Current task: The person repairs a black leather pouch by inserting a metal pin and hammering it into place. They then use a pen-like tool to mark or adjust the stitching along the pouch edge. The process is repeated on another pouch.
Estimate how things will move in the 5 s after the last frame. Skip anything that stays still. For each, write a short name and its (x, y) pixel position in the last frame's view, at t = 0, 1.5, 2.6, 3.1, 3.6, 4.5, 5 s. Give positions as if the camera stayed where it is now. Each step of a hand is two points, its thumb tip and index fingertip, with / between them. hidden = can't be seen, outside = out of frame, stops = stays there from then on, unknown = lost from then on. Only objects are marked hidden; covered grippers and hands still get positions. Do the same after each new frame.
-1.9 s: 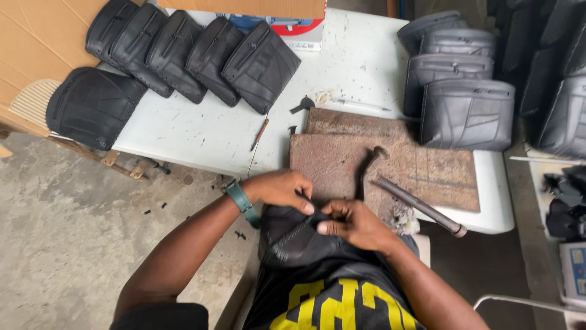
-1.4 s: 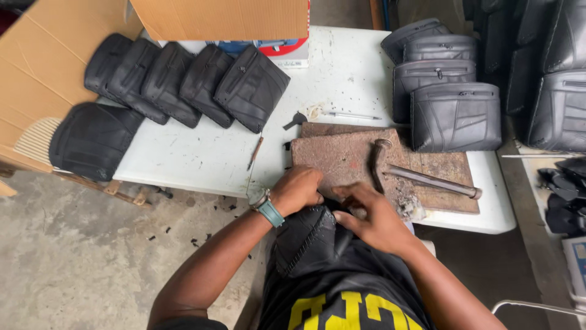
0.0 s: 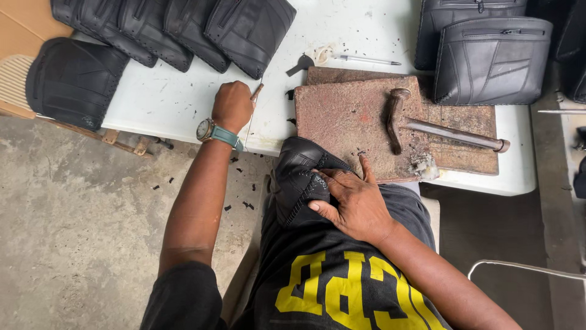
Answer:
black leather zip pouch: (308, 180) (305, 187) (319, 187) (318, 187) (317, 191) (316, 195) (317, 196)
metal hammer: (426, 127) (426, 127) (488, 54) (356, 133) (407, 135) (414, 138) (408, 138)
thin metal punch pin: (256, 92) (301, 137) (318, 145) (317, 147) (316, 141) (325, 144) (330, 150)
left hand: (257, 102)/(248, 101) (310, 145)/(305, 142) (324, 158)/(319, 154) (319, 162)/(326, 159) (322, 154)/(319, 150) (330, 158)/(329, 155) (332, 168)/(332, 164)
right hand: (312, 207)/(319, 171) (311, 215)/(320, 173) (438, 97)/(456, 71) (389, 144)/(382, 120) (426, 150)/(404, 124) (369, 207)/(344, 173) (408, 161)/(410, 143)

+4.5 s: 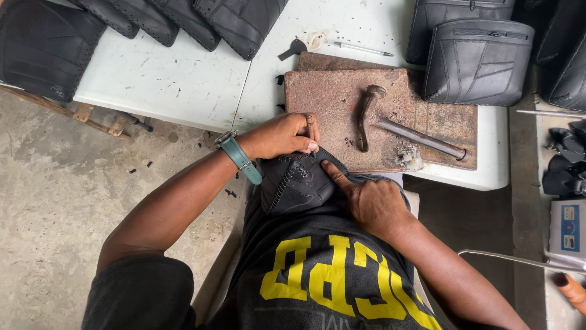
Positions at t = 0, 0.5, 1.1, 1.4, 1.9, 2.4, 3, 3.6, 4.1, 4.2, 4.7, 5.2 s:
black leather zip pouch: (300, 182) (301, 183) (305, 183) (305, 183) (297, 171) (293, 171) (278, 127) (185, 60) (82, 48) stops
black leather zip pouch: (478, 62) (478, 62) (478, 62) (478, 62) (478, 62) (478, 62) (478, 62) (478, 62) (478, 62) (478, 62) (466, 75) (493, 5)
metal hammer: (398, 129) (393, 128) outside (408, 116) (395, 122) (409, 127) stops
thin metal punch pin: (311, 130) (317, 136) (323, 145) (325, 148) (296, 101) (280, 75) (277, 84) stops
left hand: (316, 145)/(315, 142) (318, 155)/(317, 151) (323, 160)/(323, 154) (322, 161)/(320, 159) (303, 90)/(299, 102) (273, 88)/(265, 100) (214, 111)/(243, 86) (136, 84)/(127, 70) (72, 52)/(57, 69) (70, 70)/(52, 83) (61, 109)/(62, 115) (105, 91)/(107, 90)
right hand: (351, 195)/(329, 161) (392, 151)/(394, 134) outside (416, 147)/(429, 130) (409, 140)/(405, 116) (315, 174)/(332, 147) (312, 139)/(311, 98) (389, 146)/(399, 89) (370, 154)/(373, 138) (395, 134)/(400, 119) (434, 54)/outside outside

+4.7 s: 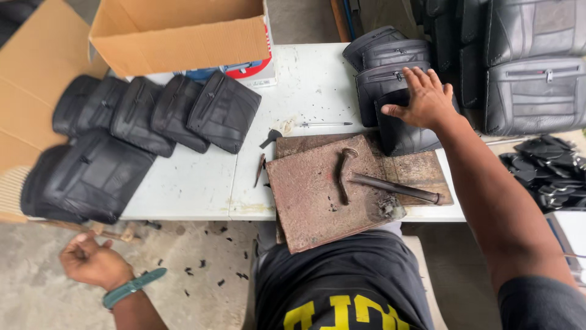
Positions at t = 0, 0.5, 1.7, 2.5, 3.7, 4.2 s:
black leather zip pouch: (414, 126) (399, 84) (179, 226) (186, 196) (342, 151) (344, 155)
clear ballpoint pen: (326, 124) (326, 124) (326, 124) hidden (372, 158) (401, 150)
small black leather tab template: (272, 138) (272, 138) (272, 138) (268, 141) (320, 175) (326, 173)
left hand: (76, 231)/(77, 236) (114, 208)/(115, 207) (96, 239)/(123, 226) (136, 221)/(147, 205) (301, 160)/(327, 155) (337, 172)/(339, 160)
right hand: (382, 116)/(406, 70) (404, 69)/(419, 52) (329, 117)/(328, 109) (271, 143)/(284, 130) (342, 169)/(361, 152) (363, 144)/(383, 131)

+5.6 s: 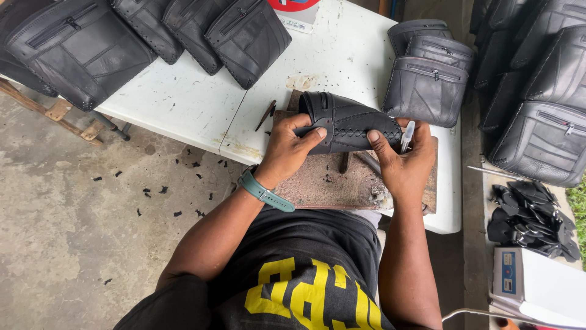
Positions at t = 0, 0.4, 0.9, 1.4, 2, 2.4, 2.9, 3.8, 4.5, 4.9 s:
black leather zip pouch: (350, 124) (350, 123) (349, 123) (348, 123) (343, 118) (345, 116) (349, 119) (352, 119) (362, 122) (362, 125)
clear ballpoint pen: (407, 137) (482, 158) (470, 158) (472, 164) (400, 129) (394, 133) (443, 126) (389, 145) (394, 154) (409, 158)
small black leather tab template: (319, 131) (320, 127) (320, 127) (319, 128) (323, 124) (330, 125) (326, 122) (333, 128) (345, 132) (349, 127)
left hand: (325, 132)/(323, 137) (327, 129)/(330, 127) (328, 129)/(330, 130) (326, 128)/(324, 131) (332, 124)/(325, 132) (339, 126)/(337, 127) (332, 122)/(333, 122) (340, 130)/(339, 126) stops
right hand: (370, 132)/(396, 126) (478, 138)/(457, 126) (485, 146)/(445, 134) (473, 146)/(447, 144) (358, 124)/(367, 120) (358, 129)/(368, 125) (405, 112)/(413, 109) (357, 132)/(365, 130) (362, 136)/(371, 133) (369, 144)/(376, 140)

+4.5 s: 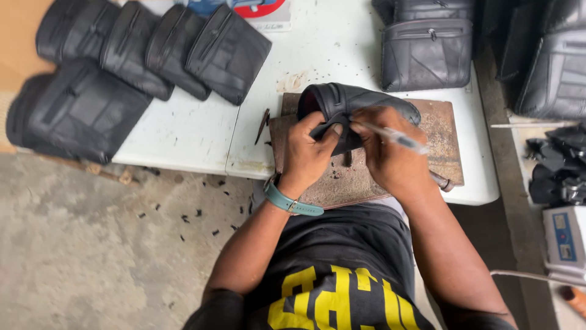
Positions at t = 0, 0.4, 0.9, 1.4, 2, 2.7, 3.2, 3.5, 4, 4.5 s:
black leather zip pouch: (355, 108) (355, 112) (362, 113) (366, 112) (352, 110) (339, 125) (365, 116) (360, 116) (372, 125) (364, 127)
clear ballpoint pen: (392, 136) (411, 136) (381, 163) (392, 150) (339, 128) (452, 101) (435, 139) (415, 146) (396, 160) (422, 144)
small black leather tab template: (333, 126) (330, 121) (338, 125) (347, 126) (374, 115) (408, 102) (388, 146) (367, 145) (341, 148) (338, 139)
left hand: (338, 125)/(336, 124) (337, 122)/(335, 119) (345, 124)/(343, 121) (354, 125)/(339, 134) (341, 129)/(333, 132) (288, 107)/(308, 114) (318, 99)/(334, 93) (312, 117)/(323, 111) (324, 125)/(336, 119) (339, 138)/(337, 133)
right hand: (354, 125)/(361, 120) (363, 132)/(369, 126) (361, 154)/(363, 143) (366, 147)/(373, 140) (350, 149)/(360, 116) (406, 116)/(416, 104) (400, 149)/(391, 140) (377, 155)/(378, 148) (362, 158)/(384, 143) (393, 131)/(434, 98)

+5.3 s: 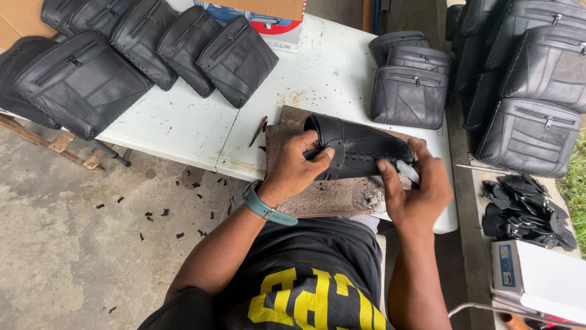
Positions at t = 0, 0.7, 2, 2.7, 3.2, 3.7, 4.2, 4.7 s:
black leather zip pouch: (357, 148) (363, 150) (367, 144) (363, 146) (359, 141) (360, 140) (365, 137) (362, 135)
clear ballpoint pen: (408, 171) (466, 187) (476, 156) (441, 174) (379, 167) (418, 160) (455, 148) (440, 147)
small black leather tab template: (331, 154) (342, 154) (350, 145) (346, 146) (345, 148) (355, 147) (344, 138) (350, 136)
left hand: (332, 154)/(328, 155) (346, 158)/(346, 151) (351, 146)/(357, 134) (348, 147)/(354, 135) (349, 154)/(353, 144) (361, 150)/(364, 139) (350, 141)/(354, 133) (355, 139)/(360, 128)
right hand: (375, 162)/(407, 141) (419, 153)/(421, 146) (443, 140)/(444, 131) (411, 141)/(418, 141) (358, 160)/(367, 149) (401, 137)/(411, 133) (431, 127)/(432, 106) (395, 138)/(404, 134)

